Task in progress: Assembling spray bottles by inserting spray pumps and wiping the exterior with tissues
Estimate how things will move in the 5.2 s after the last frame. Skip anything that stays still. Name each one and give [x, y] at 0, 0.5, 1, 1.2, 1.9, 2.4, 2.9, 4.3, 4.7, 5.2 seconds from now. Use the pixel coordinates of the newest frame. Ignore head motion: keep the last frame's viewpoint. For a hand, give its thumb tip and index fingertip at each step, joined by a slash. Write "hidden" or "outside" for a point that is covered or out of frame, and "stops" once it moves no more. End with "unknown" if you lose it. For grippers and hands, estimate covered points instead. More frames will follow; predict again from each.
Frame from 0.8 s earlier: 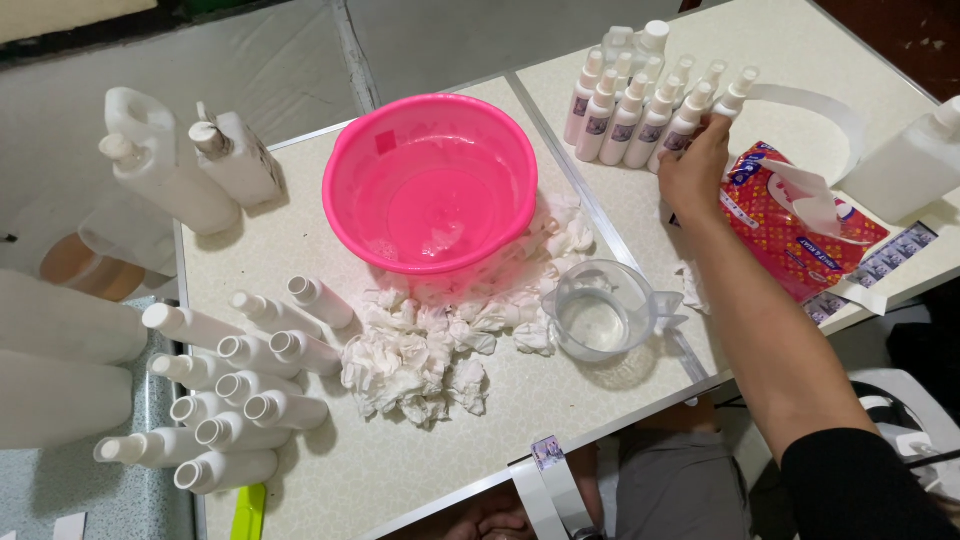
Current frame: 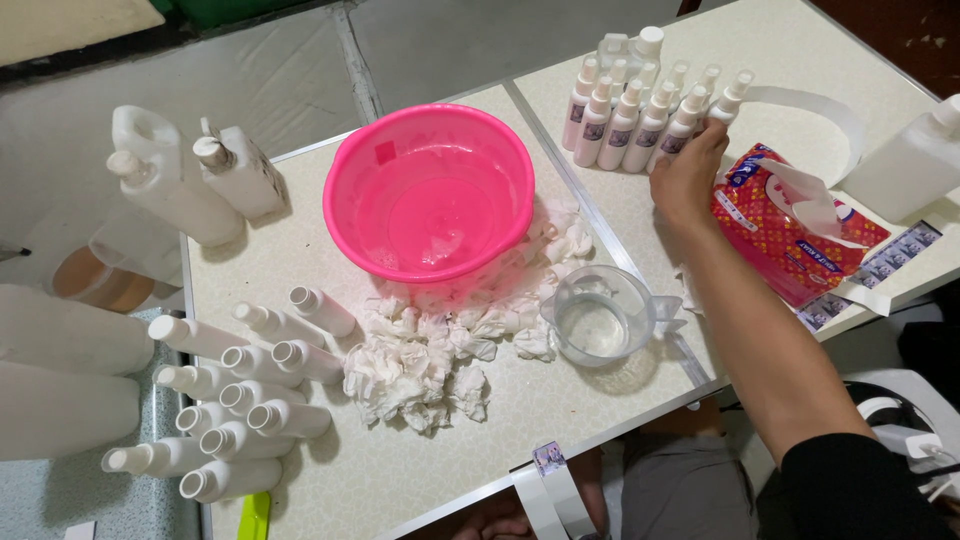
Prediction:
white spray bottle with purple label: [722, 116] [708, 132] stops
uncapped white bottle: [234, 478] [234, 478] [234, 478] [234, 478] [234, 478] [229, 484] outside [233, 516] [212, 480] [218, 487]
right hand: [659, 161]/[704, 123] [724, 169]/[765, 141] [685, 430]/[686, 418] [645, 481]/[669, 431] [628, 477]/[665, 438] [629, 479]/[665, 439] [632, 485]/[666, 440] [642, 471]/[688, 437] [639, 463]/[681, 432] [637, 465]/[681, 436]

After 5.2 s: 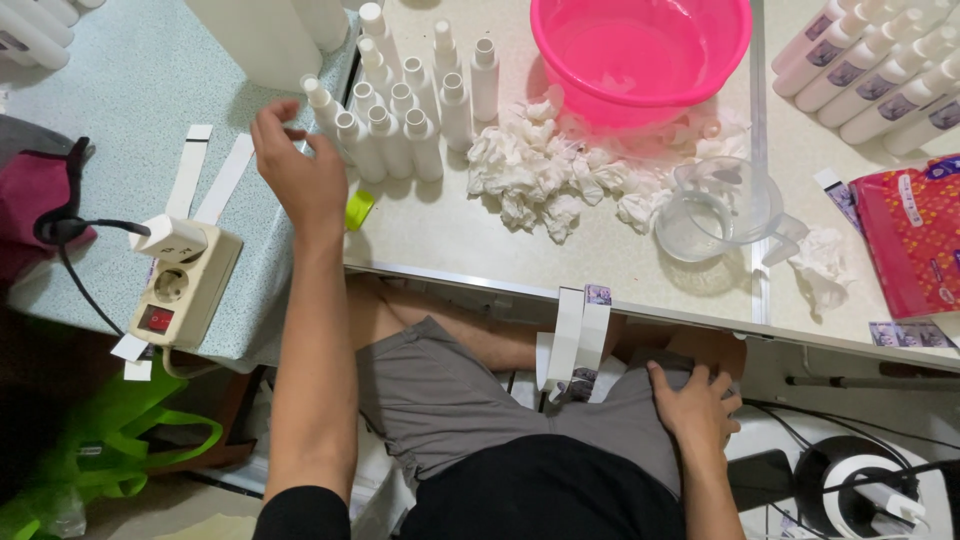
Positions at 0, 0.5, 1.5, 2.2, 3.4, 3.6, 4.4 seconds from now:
plain white spray bottle body: [330, 121] [323, 123] [580, 403] [552, 355] [605, 314] [622, 306] [656, 293]
white spray pump with dip tube: [317, 94] [293, 91] [563, 335] [518, 309] [483, 299] [453, 287] [462, 207]
left hand: [305, 143]/[298, 112] [313, 105]/[289, 81] [547, 379]/[573, 334] [521, 340]/[522, 278] [482, 288]/[470, 300] [450, 274]/[442, 277] [470, 206]/[458, 196]
right hand: [653, 361]/[699, 370] [653, 361]/[698, 369] [598, 439]/[563, 422] [547, 393]/[549, 353] [610, 327]/[634, 294] [624, 317]/[654, 287] [644, 308]/[679, 281]

